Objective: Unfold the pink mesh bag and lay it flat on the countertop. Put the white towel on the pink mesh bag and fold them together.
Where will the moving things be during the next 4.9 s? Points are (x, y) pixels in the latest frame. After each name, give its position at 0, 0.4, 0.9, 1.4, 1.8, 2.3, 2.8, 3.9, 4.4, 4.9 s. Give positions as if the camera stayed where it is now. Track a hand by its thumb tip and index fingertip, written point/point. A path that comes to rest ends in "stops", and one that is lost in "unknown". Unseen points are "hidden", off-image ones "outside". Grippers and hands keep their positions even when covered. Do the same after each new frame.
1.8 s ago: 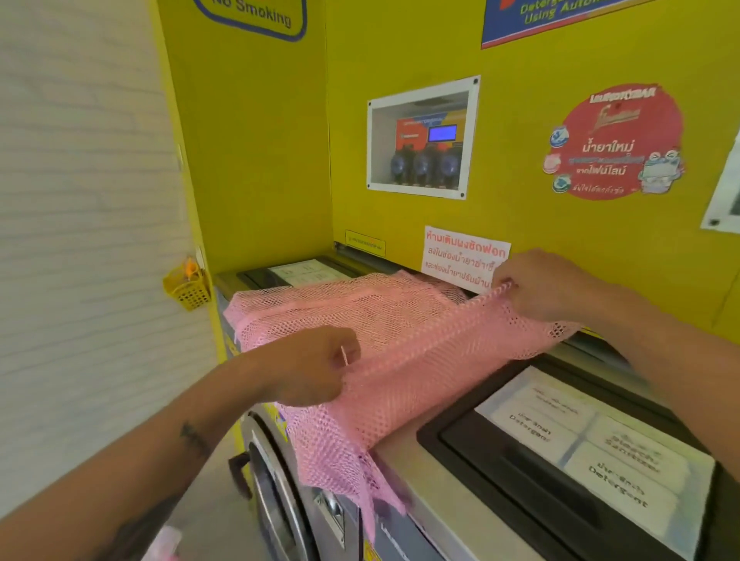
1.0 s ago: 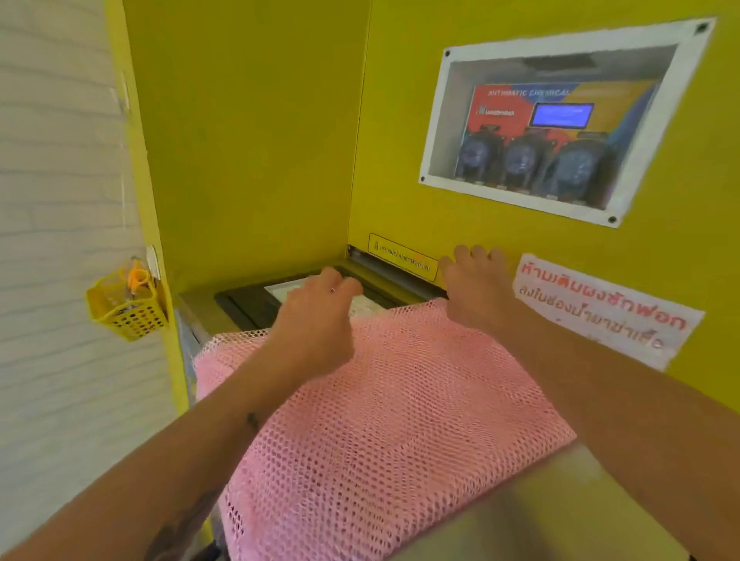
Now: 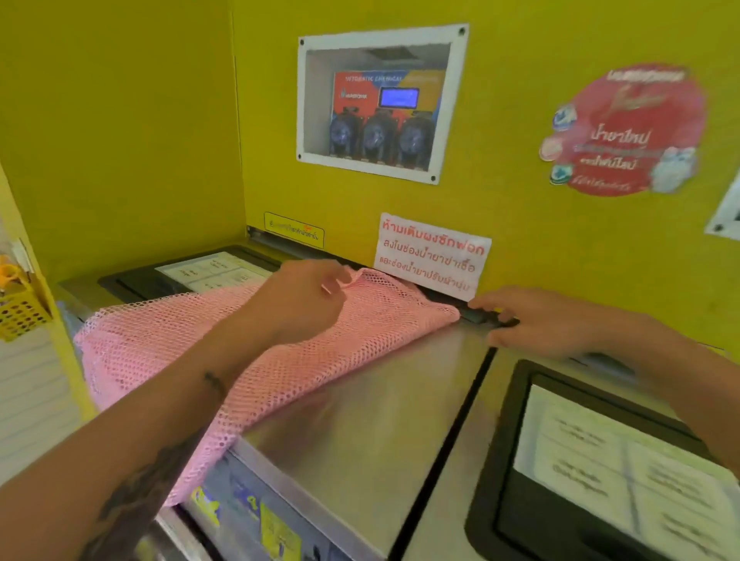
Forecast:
white towel with shirt print: hidden outside outside outside outside outside outside (581, 451) (306, 282) (286, 338)
left hand: (351, 289)/(363, 281) (713, 403)/(729, 396) outside outside outside outside (711, 393)/(692, 334) (500, 377)/(504, 338) (208, 258)/(224, 237) (192, 336)/(220, 325)
right hand: (494, 337)/(475, 306) outside outside outside outside outside outside (731, 468)/(652, 387) (390, 276)/(341, 241) (350, 326)/(343, 316)

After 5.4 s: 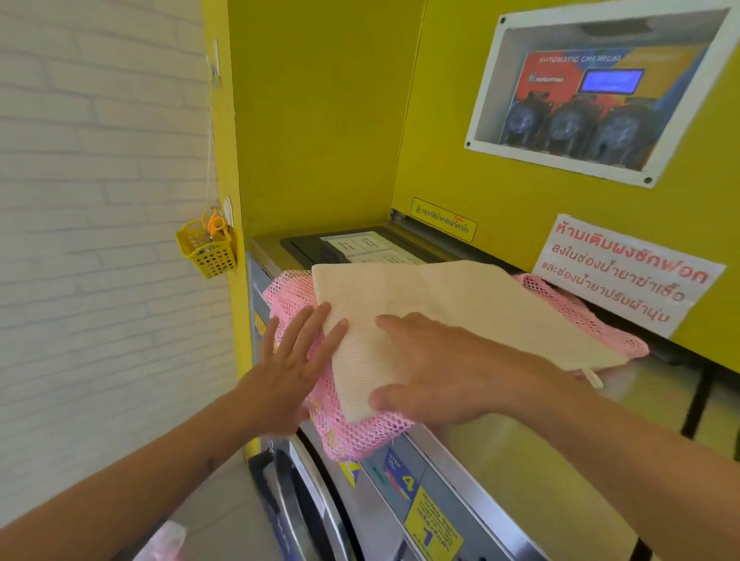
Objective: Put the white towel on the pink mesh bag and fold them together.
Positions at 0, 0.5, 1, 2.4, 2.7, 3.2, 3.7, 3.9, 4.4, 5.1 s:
pink mesh laundry bag: (358, 430) (487, 393) outside outside (583, 355) (548, 369) (577, 416) (630, 507) outside outside
white towel with shirt print: (445, 324) (458, 325) (630, 432) hidden hidden hidden hidden hidden hidden hidden
left hand: (309, 420)/(339, 323) (334, 384)/(351, 343) outside/(603, 518) (576, 251)/(578, 259) (514, 264)/(524, 246) (512, 322)/(517, 305) (452, 323)/(441, 298) (482, 390)/(444, 341) outside/(443, 487) outside
right hand: (371, 405)/(374, 323) (405, 404)/(388, 369) outside/(657, 502) (695, 289)/(663, 285) (592, 292)/(578, 265) (558, 317)/(560, 298) (550, 368)/(546, 303) (586, 419)/(567, 340) (659, 559)/(580, 483) outside

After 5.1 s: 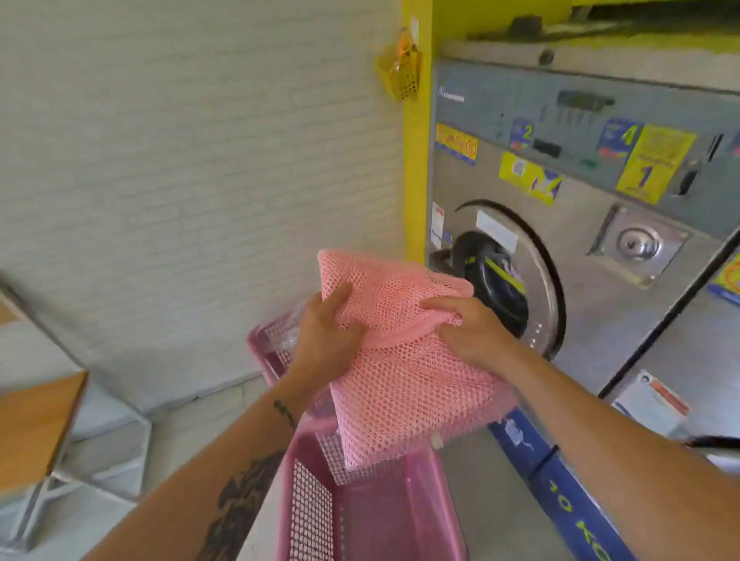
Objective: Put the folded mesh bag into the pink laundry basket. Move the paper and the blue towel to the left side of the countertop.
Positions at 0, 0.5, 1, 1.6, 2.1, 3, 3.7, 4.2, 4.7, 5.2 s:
pink mesh laundry bag: (405, 359) (357, 504) (360, 512) (343, 517) hidden hidden hidden hidden hidden hidden
left hand: (364, 318)/(349, 281) (326, 483)/(332, 452) (336, 507)/(338, 488) (350, 450)/(365, 445) (531, 297)/(561, 294) unknown
right hand: (448, 326)/(421, 302) (391, 496)/(376, 473) (383, 517)/(386, 489) (422, 464)/(419, 439) outside/(715, 329) unknown

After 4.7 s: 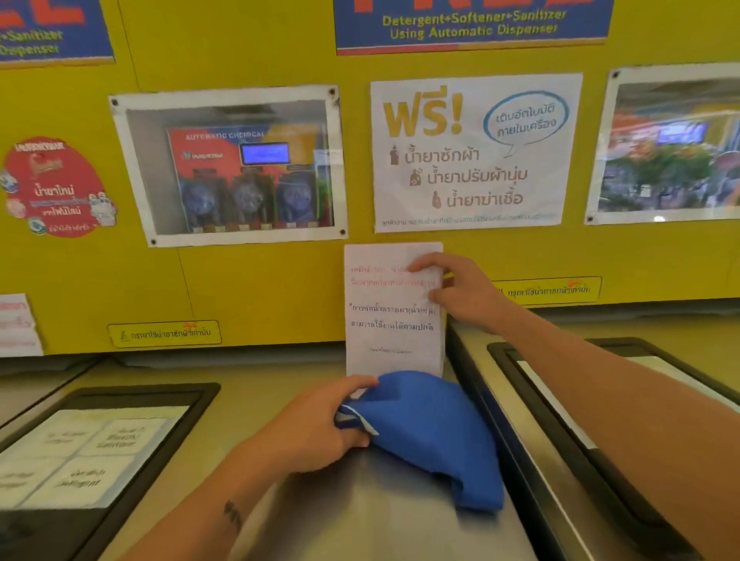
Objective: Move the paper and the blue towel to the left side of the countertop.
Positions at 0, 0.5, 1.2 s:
blue towel: (425, 430) (131, 374) outside
paper notice in plastic sleeve: (394, 310) (199, 290) outside
left hand: (366, 432)/(376, 380) (21, 396)/(68, 355) outside
right hand: (433, 297)/(409, 275) (242, 273)/(204, 243) outside

